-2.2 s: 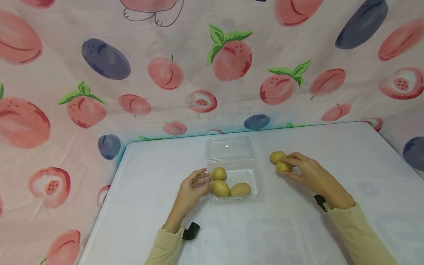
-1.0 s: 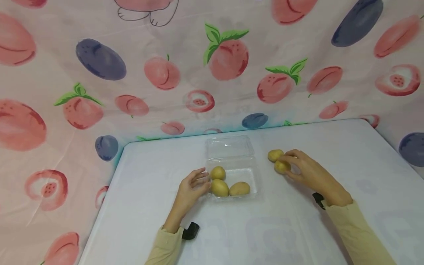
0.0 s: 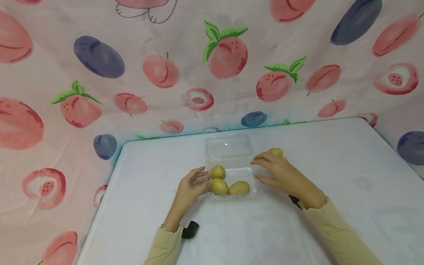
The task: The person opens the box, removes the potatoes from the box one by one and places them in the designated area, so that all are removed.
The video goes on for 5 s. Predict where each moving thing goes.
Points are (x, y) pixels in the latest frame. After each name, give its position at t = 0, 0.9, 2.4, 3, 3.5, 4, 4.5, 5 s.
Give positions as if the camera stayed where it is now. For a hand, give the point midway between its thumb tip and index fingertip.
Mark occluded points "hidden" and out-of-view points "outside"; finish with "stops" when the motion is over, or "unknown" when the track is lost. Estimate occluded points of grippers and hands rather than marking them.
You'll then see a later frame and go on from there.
oblong tan potato: (239, 188) (239, 188) (241, 177) (253, 170) (258, 168) (264, 167) (275, 164) (281, 159)
right hand: (255, 171) (236, 182) (240, 178) (253, 171) (258, 170) (265, 168) (276, 164) (283, 161)

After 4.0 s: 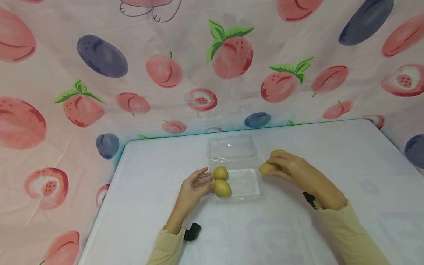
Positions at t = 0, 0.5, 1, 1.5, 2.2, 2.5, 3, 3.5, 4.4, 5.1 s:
oblong tan potato: (268, 169) (280, 166) (286, 161) (291, 156) (296, 156) (297, 156) stops
right hand: (270, 170) (281, 167) (287, 163) (291, 158) (296, 156) (297, 156) (296, 158) (294, 157) (291, 152) (274, 157)

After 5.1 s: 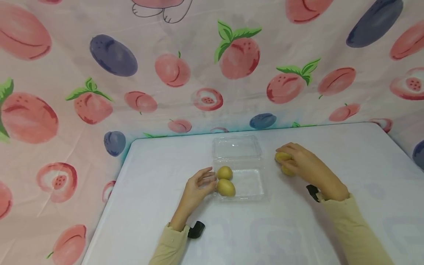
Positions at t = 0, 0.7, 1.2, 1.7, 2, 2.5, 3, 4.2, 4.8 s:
right hand: (279, 158) (259, 164) (246, 168) (239, 170) (237, 170) (233, 170) (228, 172) (229, 175) (228, 176)

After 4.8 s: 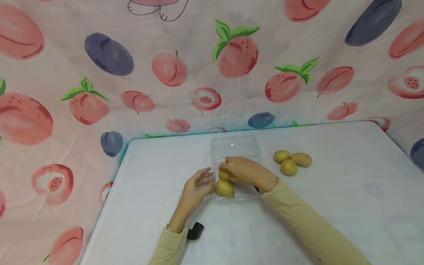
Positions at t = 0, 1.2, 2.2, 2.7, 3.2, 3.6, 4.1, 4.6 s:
small yellow potato: (225, 174) (226, 175) (237, 165) (244, 163) (252, 163) (260, 163) (272, 163) (282, 165)
right hand: (226, 176) (226, 178) (236, 168) (243, 166) (250, 166) (259, 166) (271, 166) (282, 167)

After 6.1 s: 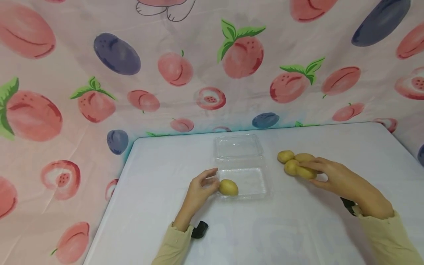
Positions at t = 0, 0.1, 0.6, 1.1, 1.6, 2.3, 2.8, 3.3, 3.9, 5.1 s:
right hand: (305, 175) (307, 176) (312, 175) (313, 174) (311, 174) (310, 174) (308, 170) (297, 167) (288, 167) (267, 172)

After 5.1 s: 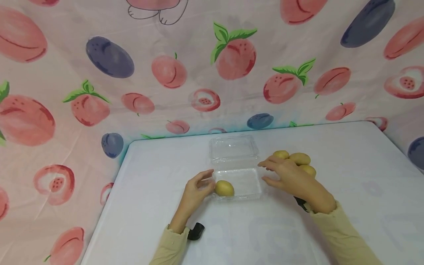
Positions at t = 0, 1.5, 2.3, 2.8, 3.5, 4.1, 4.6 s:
plump yellow potato: (225, 188) (225, 188) (225, 188) (225, 188) (225, 186) (232, 179) (237, 176)
right hand: (262, 172) (234, 183) (227, 186) (223, 187) (223, 186) (230, 180) (236, 177)

